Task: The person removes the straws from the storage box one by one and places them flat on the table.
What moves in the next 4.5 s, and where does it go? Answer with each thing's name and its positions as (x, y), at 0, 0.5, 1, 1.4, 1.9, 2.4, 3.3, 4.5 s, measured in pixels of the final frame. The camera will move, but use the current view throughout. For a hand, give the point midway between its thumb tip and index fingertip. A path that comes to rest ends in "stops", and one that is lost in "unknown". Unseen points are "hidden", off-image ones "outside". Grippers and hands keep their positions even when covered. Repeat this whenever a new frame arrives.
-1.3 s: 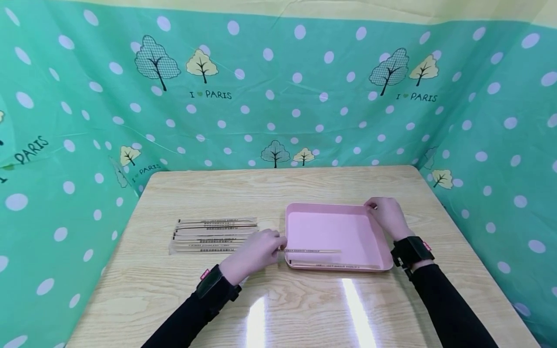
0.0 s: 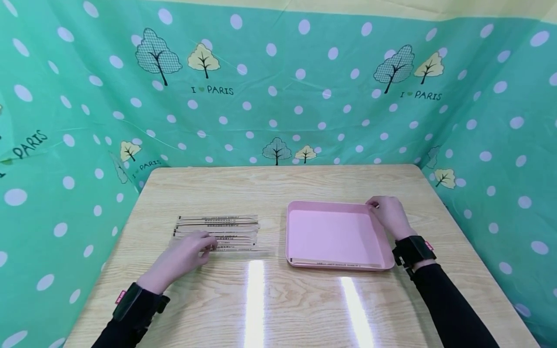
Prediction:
straw in clear printed wrapper: (226, 249) (215, 250) (210, 253) stops
left hand: (209, 256) (196, 255) (192, 258) (194, 259) (200, 256) (215, 252) (271, 245) (308, 255)

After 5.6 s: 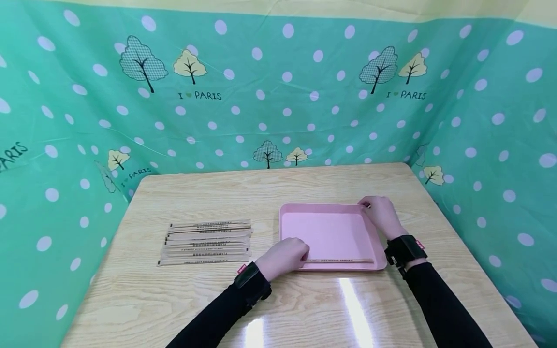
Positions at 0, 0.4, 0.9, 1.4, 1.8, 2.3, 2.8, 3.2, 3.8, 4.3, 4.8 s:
straw in clear printed wrapper: (330, 260) (331, 259) (332, 257) (328, 253) (322, 253) (307, 255) (283, 259) (263, 263) (224, 263) (212, 266) (203, 265)
left hand: (301, 263) (301, 263) (301, 259) (299, 256) (292, 257) (274, 260) (252, 266) (230, 270) (192, 271) (178, 271) (169, 271)

